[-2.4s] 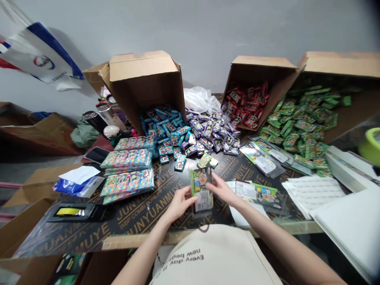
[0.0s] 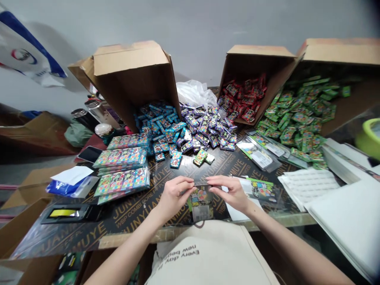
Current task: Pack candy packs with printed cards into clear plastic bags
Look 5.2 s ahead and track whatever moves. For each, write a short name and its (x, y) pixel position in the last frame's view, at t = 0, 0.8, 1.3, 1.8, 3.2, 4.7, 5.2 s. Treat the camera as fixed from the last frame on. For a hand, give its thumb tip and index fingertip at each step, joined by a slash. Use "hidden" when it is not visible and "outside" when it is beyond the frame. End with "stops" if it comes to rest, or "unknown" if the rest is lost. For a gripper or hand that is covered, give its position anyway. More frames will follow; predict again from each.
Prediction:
clear plastic bag with printed card: (201, 203) (174, 199) (170, 202) (175, 196) (174, 197) (180, 192) hidden
blue candy pack: (176, 159) (174, 160) (182, 189) (202, 178) hidden hidden hidden
left hand: (196, 191)/(198, 189) (153, 206)/(146, 200) (182, 188)/(179, 185) (191, 201)/(185, 177) (186, 177)/(189, 173) (194, 198)/(192, 174) unknown
right hand: (213, 190)/(208, 184) (177, 168)/(176, 152) (185, 178)/(181, 185) (203, 189)/(200, 170) (203, 170)/(194, 170) (229, 132)/(236, 124) (240, 117)/(246, 108)

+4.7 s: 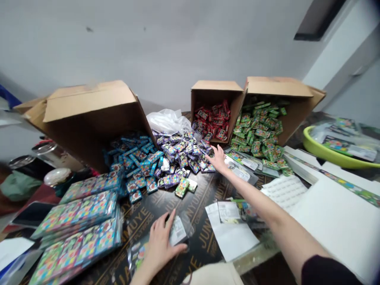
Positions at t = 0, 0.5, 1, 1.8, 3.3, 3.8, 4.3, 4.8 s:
clear plastic bag with printed card: (161, 241) hidden hidden (158, 256) (171, 242) (162, 245) (163, 248) (150, 265)
red candy pack: hidden hidden (208, 143) (171, 212) (191, 228) hidden hidden hidden
green candy pack: (182, 187) (182, 187) (182, 187) (182, 187) (182, 187) (182, 187) (182, 188) (181, 217)
right hand: (207, 156)/(211, 147) (215, 138)/(219, 130) (206, 149)/(207, 139) (179, 229)/(171, 191) (194, 249)/(186, 209) (210, 179)/(211, 168) (181, 200)/(178, 179) (189, 209)/(179, 220)

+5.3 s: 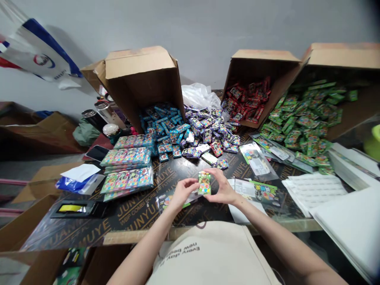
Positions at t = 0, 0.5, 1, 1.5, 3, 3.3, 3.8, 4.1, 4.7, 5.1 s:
clear plastic bag with printed card: (177, 201) (189, 194) (204, 197) (205, 198) (215, 200) (213, 199) stops
left hand: (200, 187)/(199, 182) (197, 204)/(193, 174) (191, 177)/(196, 177) (197, 175)/(197, 173) (210, 180)/(213, 180) (209, 179)/(212, 179) (208, 179)/(212, 179) (209, 180)/(212, 179) (208, 179)/(211, 179) (207, 180)/(208, 182)
right hand: (207, 195)/(206, 172) (211, 202)/(206, 173) (205, 167)/(209, 162) (211, 173)/(210, 169) (227, 180)/(228, 178) (226, 184)/(227, 180) (226, 181)/(225, 180) (226, 180)/(226, 180) (228, 181)/(226, 182) (224, 170)/(224, 172)

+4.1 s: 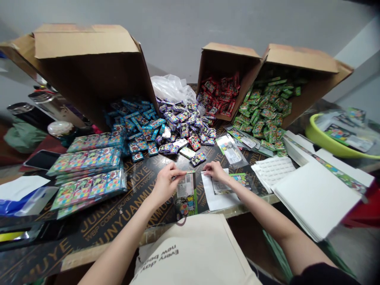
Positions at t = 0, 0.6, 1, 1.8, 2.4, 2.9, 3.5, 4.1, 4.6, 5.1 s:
clear plastic bag with printed card: (186, 194) (186, 195) (185, 195) (184, 195) (165, 193) (168, 193) (179, 195) (180, 194) (181, 194) (181, 200)
left hand: (184, 175)/(188, 174) (183, 174)/(187, 173) (182, 176)/(183, 178) (180, 176)/(182, 173) (177, 214)/(185, 195) (177, 175)/(179, 168) (171, 175)/(174, 170) (173, 173)/(174, 173) (175, 173)/(176, 172) (177, 179)/(180, 179)
right hand: (204, 173)/(204, 172) (205, 173)/(204, 175) (200, 163)/(201, 165) (188, 163)/(188, 157) (210, 172)/(210, 172) (210, 171)/(209, 173) (208, 170)/(208, 172) (209, 170)/(209, 170) (211, 173)/(208, 175) (187, 168)/(190, 169)

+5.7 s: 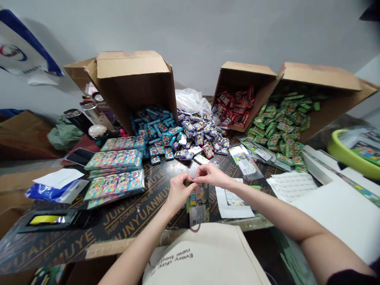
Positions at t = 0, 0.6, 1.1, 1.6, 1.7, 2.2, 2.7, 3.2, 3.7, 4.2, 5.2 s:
clear plastic bag with printed card: (198, 203) (115, 181) stops
clear plastic bag with printed card: (245, 162) (245, 158) (207, 161) (193, 197) (191, 197) (186, 199) (186, 189) (201, 196) (201, 198) (201, 201) (177, 206)
left hand: (198, 184)/(194, 184) (138, 188)/(138, 172) (172, 173)/(175, 162) (198, 194)/(204, 185) (196, 197)/(201, 181) (191, 188)/(195, 186) (184, 181)/(185, 189) (194, 184)/(197, 180) (195, 179)/(195, 177) (197, 184)/(198, 185) (153, 208)/(147, 210)
right hand: (195, 182)/(197, 178) (238, 164)/(252, 152) (219, 169)/(220, 163) (200, 182)/(206, 170) (199, 187)/(205, 179) (199, 182)/(199, 160) (194, 196)/(189, 185) (206, 167)/(201, 172) (207, 175)/(203, 173) (206, 180)/(204, 181) (162, 160)/(167, 149)

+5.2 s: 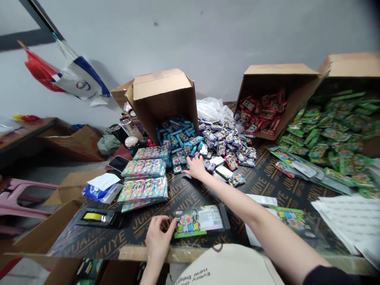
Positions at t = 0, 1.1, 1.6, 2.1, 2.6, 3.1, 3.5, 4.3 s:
clear plastic bag with printed card: (199, 221) (204, 217) (202, 213) (203, 211) (198, 215) (205, 210) (203, 207) (200, 212)
blue candy pack: (190, 164) (233, 204) hidden hidden hidden hidden hidden hidden
purple candy pack: (237, 180) (237, 180) (237, 180) (229, 186) (224, 206) (228, 205) hidden hidden
red candy pack: (231, 162) (231, 162) (231, 162) (231, 162) (231, 162) (231, 162) (231, 162) (224, 205)
left hand: (177, 221)/(171, 221) (213, 234)/(215, 200) (212, 225)/(208, 193) (218, 213)/(211, 191) (216, 199)/(216, 204) (213, 223)/(209, 191) (212, 217)/(206, 186) (220, 197)/(220, 198)
right hand: (185, 170)/(189, 159) (233, 216)/(230, 192) (227, 228)/(225, 196) (228, 190)/(225, 181) (228, 223)/(224, 188) (230, 222)/(227, 188) (229, 191)/(230, 174) (227, 220)/(223, 188)

